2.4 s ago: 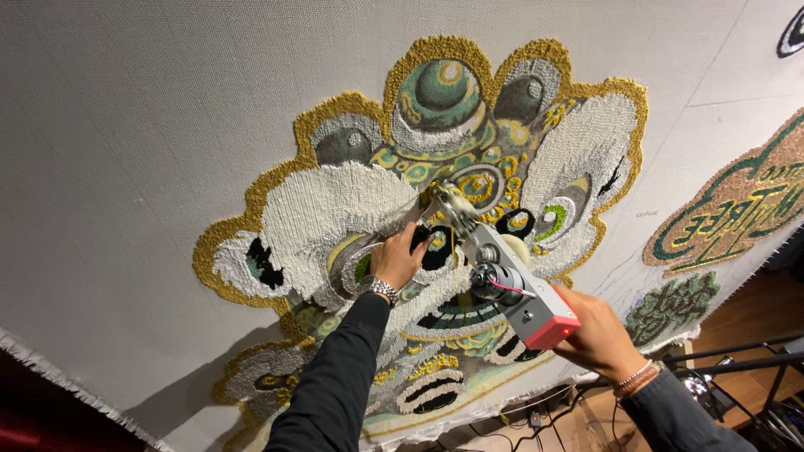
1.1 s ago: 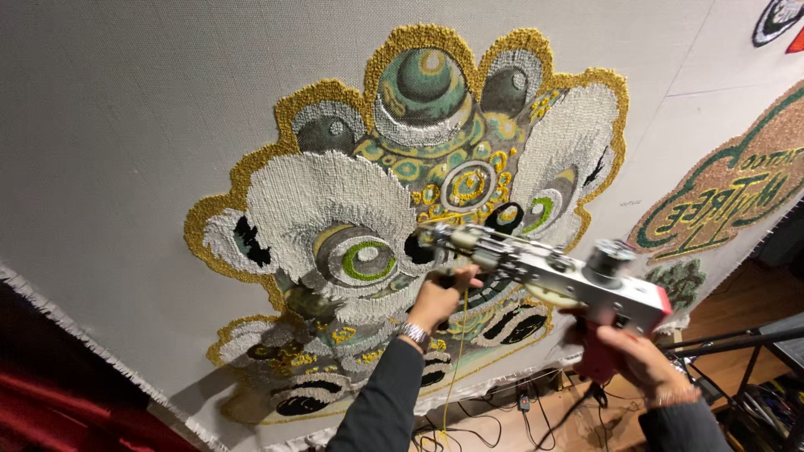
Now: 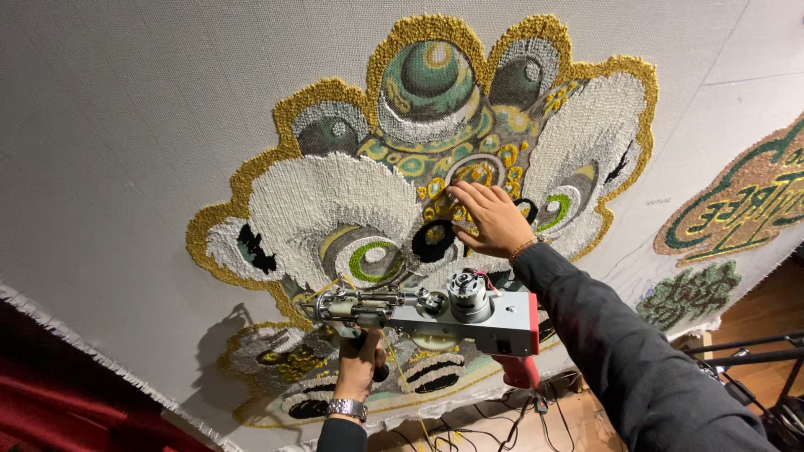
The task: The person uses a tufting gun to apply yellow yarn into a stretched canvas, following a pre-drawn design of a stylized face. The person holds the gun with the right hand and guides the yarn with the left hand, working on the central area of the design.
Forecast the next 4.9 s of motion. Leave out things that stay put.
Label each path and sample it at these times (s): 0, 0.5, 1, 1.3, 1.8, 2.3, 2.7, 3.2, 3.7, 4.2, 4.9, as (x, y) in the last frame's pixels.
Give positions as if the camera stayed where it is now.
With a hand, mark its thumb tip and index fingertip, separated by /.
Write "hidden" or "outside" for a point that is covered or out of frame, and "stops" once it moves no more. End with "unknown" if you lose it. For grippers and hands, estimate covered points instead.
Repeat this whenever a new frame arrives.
silver tufting gun with red handle: (446, 320) (448, 321) (460, 305) (494, 302) (559, 323) (582, 326) (591, 282) (584, 246) (582, 239) (563, 234) (586, 242)
left hand: (376, 331)/(378, 344) (380, 334)/(384, 354) (389, 325)/(396, 327) (418, 321)/(424, 326) (469, 336)/(463, 347) (482, 335)/(477, 336) (500, 285)/(483, 301) (491, 255)/(485, 264) (488, 252)/(471, 261) (488, 242)/(469, 263) (497, 257)/(485, 280)
right hand: (454, 230)/(450, 186) (445, 227)/(439, 179) (524, 227)/(490, 254) (543, 344)/(538, 345) (591, 366)/(597, 361) (617, 382)/(605, 382) (625, 343)/(625, 328) (635, 300)/(640, 271) (635, 294)/(644, 268) (631, 275)/(640, 257) (651, 288)/(651, 262)

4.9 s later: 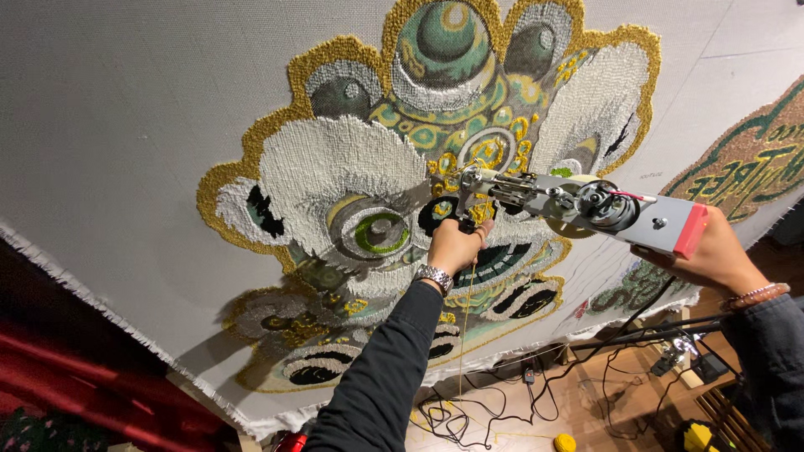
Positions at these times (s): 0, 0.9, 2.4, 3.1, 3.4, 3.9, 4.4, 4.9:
silver tufting gun with red handle: (580, 208) (559, 199) (521, 187) (522, 197) (526, 196) (527, 199) (521, 202) (517, 205)
left hand: (494, 224)/(480, 246) (479, 210)/(466, 232) (443, 193)/(427, 207) (435, 196)/(419, 202) (435, 196)/(416, 203) (434, 193)/(411, 200) (430, 192)/(409, 198) (423, 187)/(404, 186)
right hand: (639, 251)/(641, 228) (610, 240)/(614, 217) (568, 227)/(582, 218) (547, 245)/(547, 223) (546, 246)/(548, 227) (541, 249)/(538, 249) (534, 263)/(528, 257) (518, 260)/(515, 262)

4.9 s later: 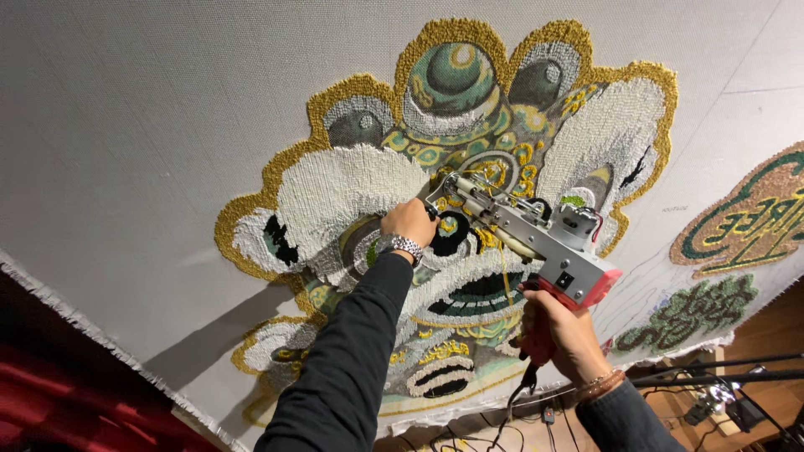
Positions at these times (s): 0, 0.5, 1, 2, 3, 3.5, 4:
silver tufting gun with red handle: (530, 239) (528, 239) (551, 249) (614, 276) (638, 288) (501, 260) (404, 290)
left hand: (438, 220)/(419, 218) (439, 217)/(419, 218) (465, 241)/(454, 246) (529, 261)/(535, 251) (527, 299)/(549, 284) (441, 296)/(443, 296) (364, 336)/(365, 340)
right hand: (531, 294)/(529, 296) (528, 292)/(520, 291) (559, 309)/(538, 295) (630, 356)/(601, 331) (676, 361)/(647, 349) (604, 224)/(567, 233) (458, 215)/(460, 210)

